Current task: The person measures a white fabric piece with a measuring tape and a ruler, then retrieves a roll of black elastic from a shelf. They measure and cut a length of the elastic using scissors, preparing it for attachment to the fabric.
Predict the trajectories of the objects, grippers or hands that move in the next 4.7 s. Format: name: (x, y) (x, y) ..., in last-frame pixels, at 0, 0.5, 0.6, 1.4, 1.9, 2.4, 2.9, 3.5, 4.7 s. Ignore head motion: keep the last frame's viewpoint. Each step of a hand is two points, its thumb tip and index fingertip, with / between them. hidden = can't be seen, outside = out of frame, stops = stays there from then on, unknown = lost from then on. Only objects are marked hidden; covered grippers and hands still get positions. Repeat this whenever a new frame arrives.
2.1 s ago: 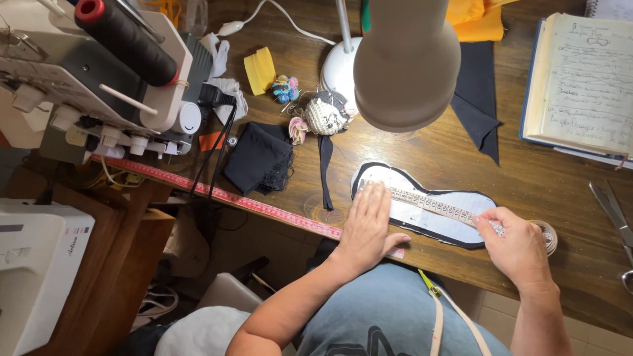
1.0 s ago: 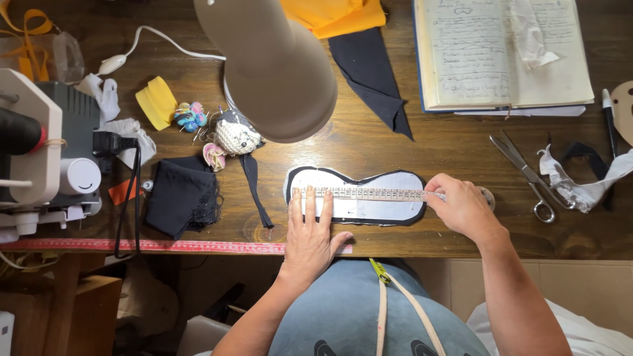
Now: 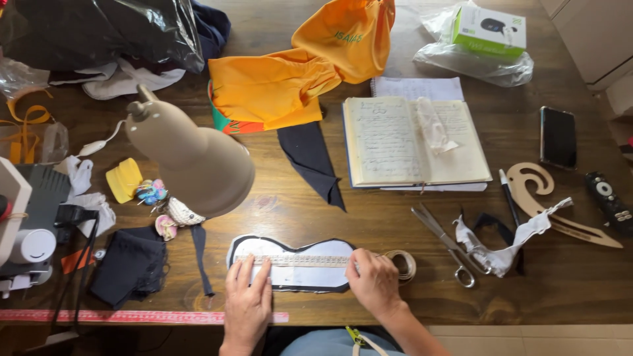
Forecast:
white and yellow measuring tape: (321, 261) (321, 261) (320, 262) (322, 261) (324, 263) (325, 263) (347, 263) (351, 263) (360, 265)
left hand: (269, 281)/(269, 261) (268, 281)/(269, 261) (269, 281)/(269, 262) (269, 282)/(269, 263) (270, 279)/(272, 265) (286, 274)/(282, 262) (348, 269)/(349, 261) stops
right hand: (355, 260)/(355, 265) (356, 260)/(357, 267) (357, 260)/(358, 267) (357, 261)/(358, 267) (357, 263)/(362, 262) (356, 266)/(361, 264) (356, 268)/(360, 266) (357, 267)/(360, 265) (382, 270)/(379, 270)

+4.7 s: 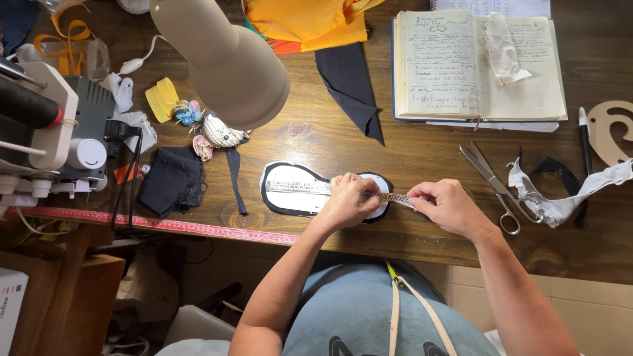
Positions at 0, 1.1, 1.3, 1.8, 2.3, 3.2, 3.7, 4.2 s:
white and yellow measuring tape: (391, 198) (390, 200) (391, 199) (394, 202) (395, 202) (399, 201) (399, 202) (404, 203)
right hand: (414, 205)/(411, 205) (408, 206)/(404, 203) (408, 205)/(403, 202) (423, 209)/(413, 204) (426, 208)/(419, 201) (439, 208)/(429, 204) (441, 207)/(432, 202) (448, 211)/(439, 205)

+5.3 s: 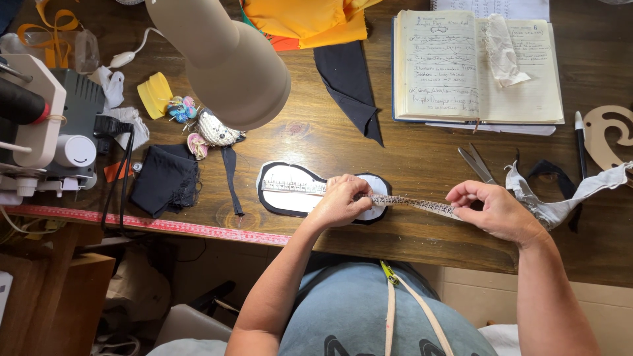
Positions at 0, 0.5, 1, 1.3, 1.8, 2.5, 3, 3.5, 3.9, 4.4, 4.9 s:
white and yellow measuring tape: (408, 202) (407, 201) (408, 190) (410, 184) (434, 170) (430, 167) (431, 166) (433, 168) (431, 167) (407, 165) (382, 171)
left hand: (368, 200)/(369, 201) (369, 201)/(370, 202) (368, 195)/(370, 195) (377, 194)/(377, 198) (427, 183)/(425, 178) (430, 182)/(425, 179) (432, 179)/(426, 173) (437, 179)/(431, 174) (434, 179)/(429, 175) (405, 142)/(400, 141) (353, 133)/(350, 133)
right hand: (454, 210)/(448, 205) (453, 212)/(455, 206) (452, 208)/(457, 196) (448, 205)/(456, 194) (449, 180)/(469, 180) (442, 175)/(466, 187) (436, 177)/(460, 186) (444, 177)/(465, 185) (444, 177)/(464, 182) (406, 206)/(422, 183) (414, 222)/(413, 200)

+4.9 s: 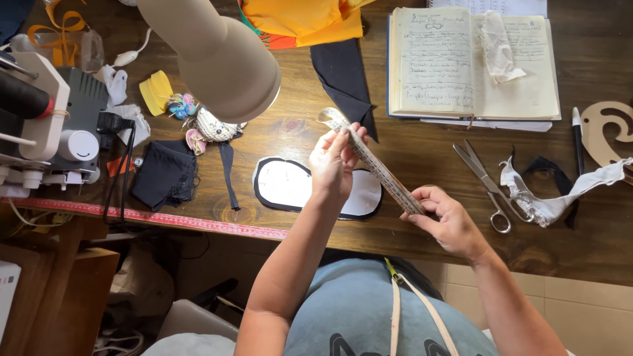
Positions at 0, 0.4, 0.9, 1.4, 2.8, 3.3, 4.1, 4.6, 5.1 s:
white and yellow measuring tape: (376, 166) (379, 169) (375, 170) (372, 167) (512, 160) outside (533, 148) (416, 144) (424, 153)
left hand: (347, 129)/(344, 129) (336, 131)/(332, 131) (330, 129)/(326, 130) (329, 129)/(325, 131) (261, 192)/(270, 186) outside/(161, 10) (212, 161)/(219, 157) (377, 224)/(367, 205) (401, 234)/(405, 213)
right hand: (408, 218)/(407, 196) (429, 221)/(420, 199) (434, 210)/(428, 205) (432, 207)/(428, 205) outside unknown

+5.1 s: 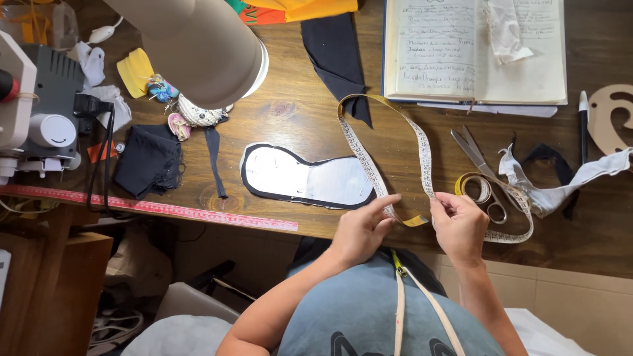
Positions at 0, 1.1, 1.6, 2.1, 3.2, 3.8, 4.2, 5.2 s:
white and yellow measuring tape: (420, 138) (419, 137) (419, 135) (434, 161) (429, 175) (465, 186) (537, 153) (480, 143)
left hand: (394, 221)/(399, 200) (425, 206)/(418, 207) (422, 214)/(407, 204) (382, 172)/(394, 164) (380, 135)/(385, 136) (341, 228)/(336, 209) (352, 225)/(346, 208) (371, 217)/(364, 187)
right hand: (435, 200)/(436, 194) (436, 201)/(434, 192) (437, 196)/(435, 193) (456, 198)/(454, 201) (448, 203)/(447, 202) (530, 164)/(527, 161) (602, 114)/(609, 108) (506, 121)/(509, 104)

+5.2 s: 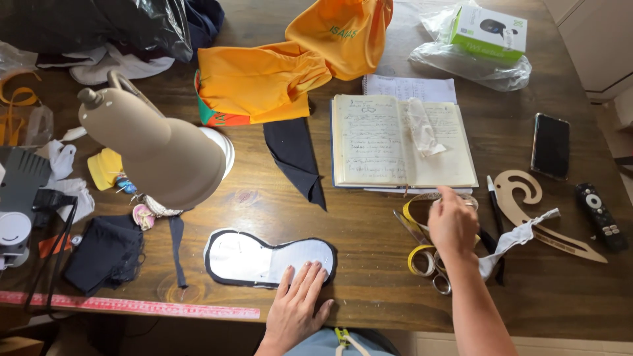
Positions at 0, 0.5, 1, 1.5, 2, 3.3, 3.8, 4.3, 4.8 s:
white and yellow measuring tape: (420, 222) (426, 209) (425, 208) (447, 233) (447, 233) (447, 233) hidden hidden hidden
left hand: (332, 299)/(324, 270) (333, 294)/(325, 270) (332, 290)/(326, 269) (330, 293)/(325, 271) (331, 293)/(325, 270) outside unknown
right hand: (437, 203)/(437, 190) (414, 154)/(395, 120) (413, 150)/(386, 119) (468, 175)/(460, 150) (469, 204)/(482, 192) outside unknown

